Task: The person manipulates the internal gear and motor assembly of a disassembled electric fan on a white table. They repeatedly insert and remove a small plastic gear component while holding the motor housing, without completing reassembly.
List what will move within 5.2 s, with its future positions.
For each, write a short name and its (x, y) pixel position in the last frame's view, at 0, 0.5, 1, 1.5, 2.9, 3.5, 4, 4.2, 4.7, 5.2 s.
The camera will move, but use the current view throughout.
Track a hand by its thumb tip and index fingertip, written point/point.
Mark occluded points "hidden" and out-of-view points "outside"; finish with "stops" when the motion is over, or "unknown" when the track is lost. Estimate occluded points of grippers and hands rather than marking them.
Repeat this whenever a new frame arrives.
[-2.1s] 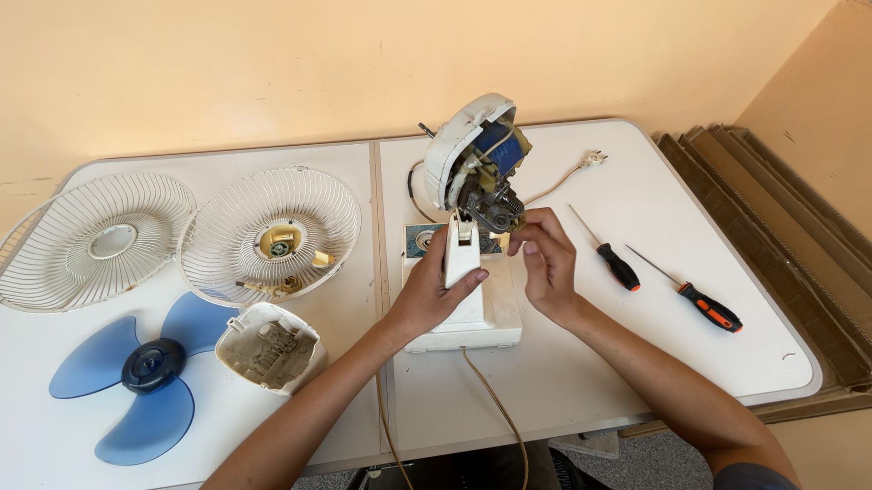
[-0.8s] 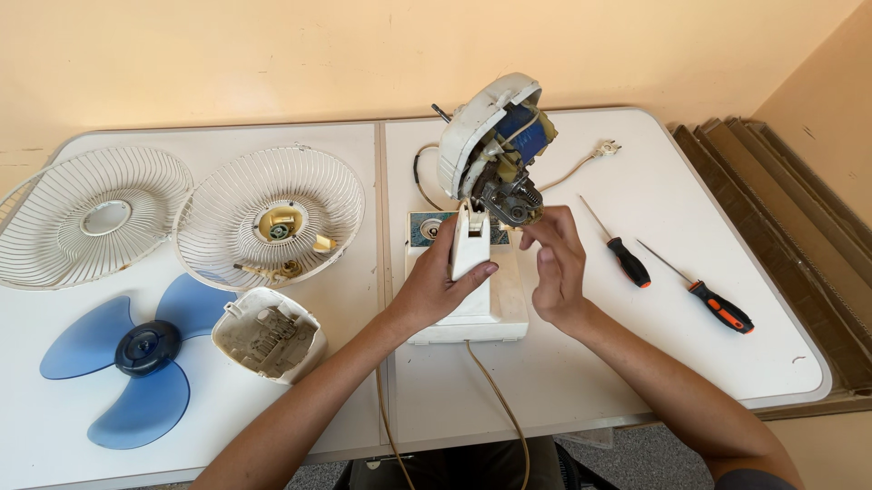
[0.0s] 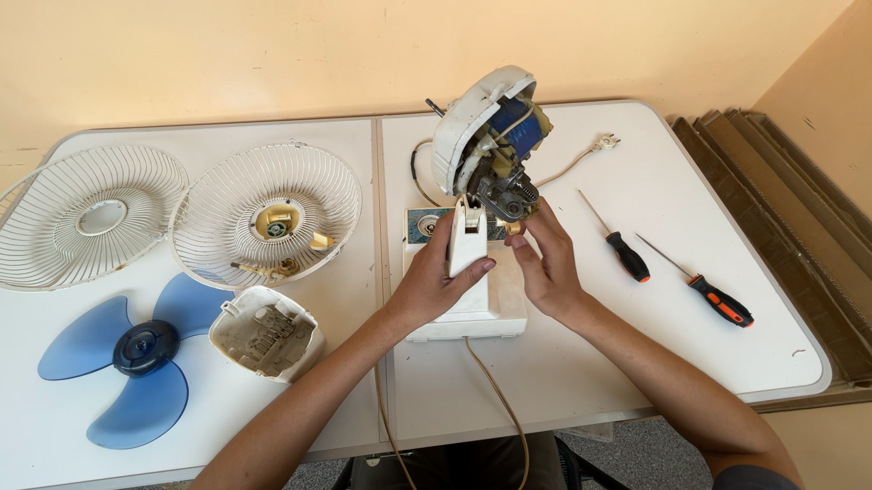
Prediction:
right hand: (524, 233)/(506, 219) (533, 241)/(517, 232) (532, 236)/(512, 220) (541, 241)/(512, 236) (527, 211)/(517, 229) (515, 222)/(509, 212) (521, 222)/(507, 222) (526, 239)/(499, 231) (516, 214)/(496, 246) (522, 215)/(514, 208)

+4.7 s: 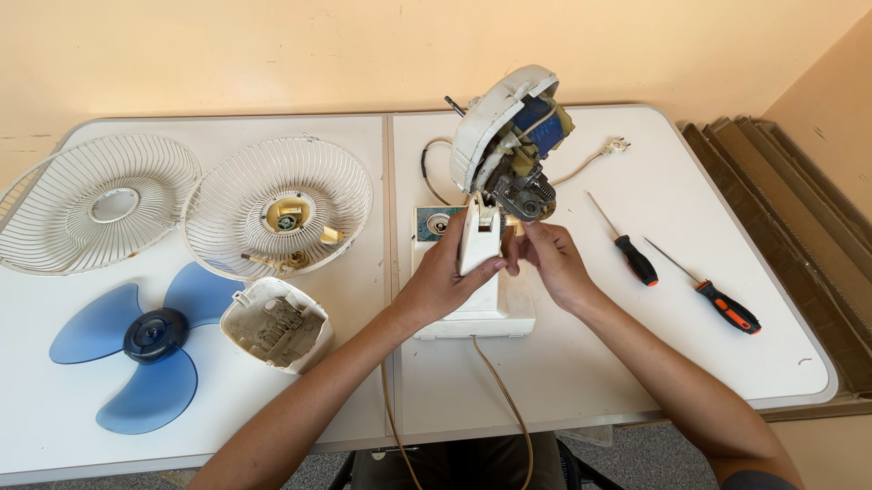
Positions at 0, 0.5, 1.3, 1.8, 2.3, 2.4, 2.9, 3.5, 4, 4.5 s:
right hand: (529, 215)/(508, 246) (534, 216)/(527, 209) (525, 232)/(524, 205) (526, 196)/(520, 216) (519, 201)/(520, 238) (521, 198)/(517, 233) (517, 203)/(515, 229) (520, 217)/(520, 222) (521, 209)/(516, 227) (537, 209)/(516, 203)

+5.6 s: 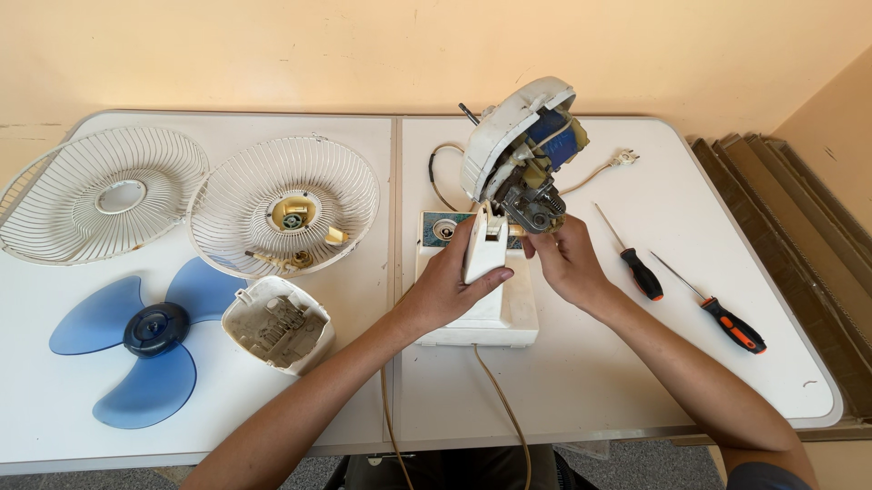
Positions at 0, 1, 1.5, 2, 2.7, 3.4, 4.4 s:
right hand: (528, 222)/(526, 244) (522, 232)/(517, 226) (534, 214)/(535, 246) (520, 225)/(518, 233) (526, 215)/(541, 250) (525, 225)/(534, 257) (506, 251)/(521, 215)

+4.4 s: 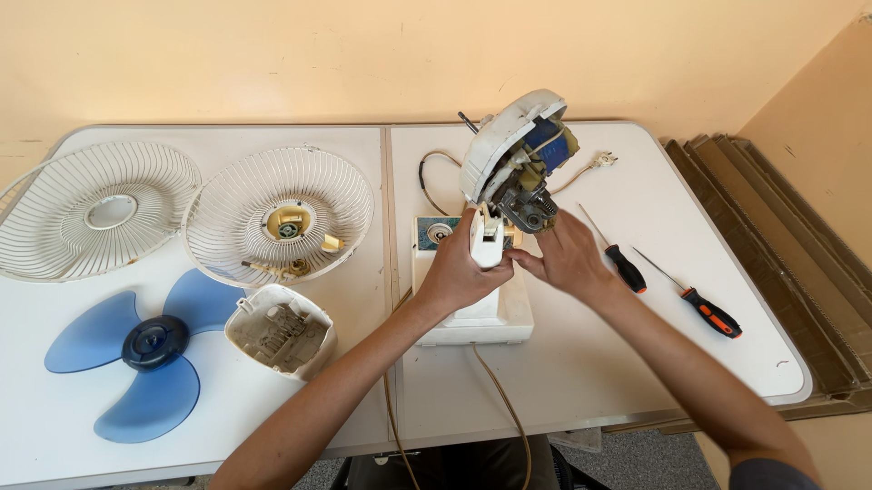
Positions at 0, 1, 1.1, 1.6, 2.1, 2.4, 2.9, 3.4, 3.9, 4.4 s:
white fan body with motor and base: (490, 229) (538, 245) (550, 247) (578, 267) (578, 278) (571, 289) (579, 276) (576, 272) (593, 278) (578, 273)
small yellowish plastic knob: (512, 235) hidden hidden hidden hidden hidden (544, 244) (544, 244) (556, 227) hidden
left hand: (511, 260)/(494, 211) (561, 283)/(529, 239) (568, 295)/(540, 237) (592, 292)/(557, 247) (594, 291)/(589, 253) (588, 291)/(569, 249) (594, 297)/(554, 256) (592, 293)/(560, 251) (548, 222)/(539, 264) (549, 219)/(543, 260)
right hand: (508, 249)/(522, 214) (562, 199)/(618, 97) (598, 199)/(623, 93) (635, 168)/(652, 131) (628, 195)/(641, 148) (601, 255)/(629, 185) (636, 177)/(647, 149) (642, 185)/(652, 149) (687, 198)/(670, 149) (620, 262)/(636, 201)

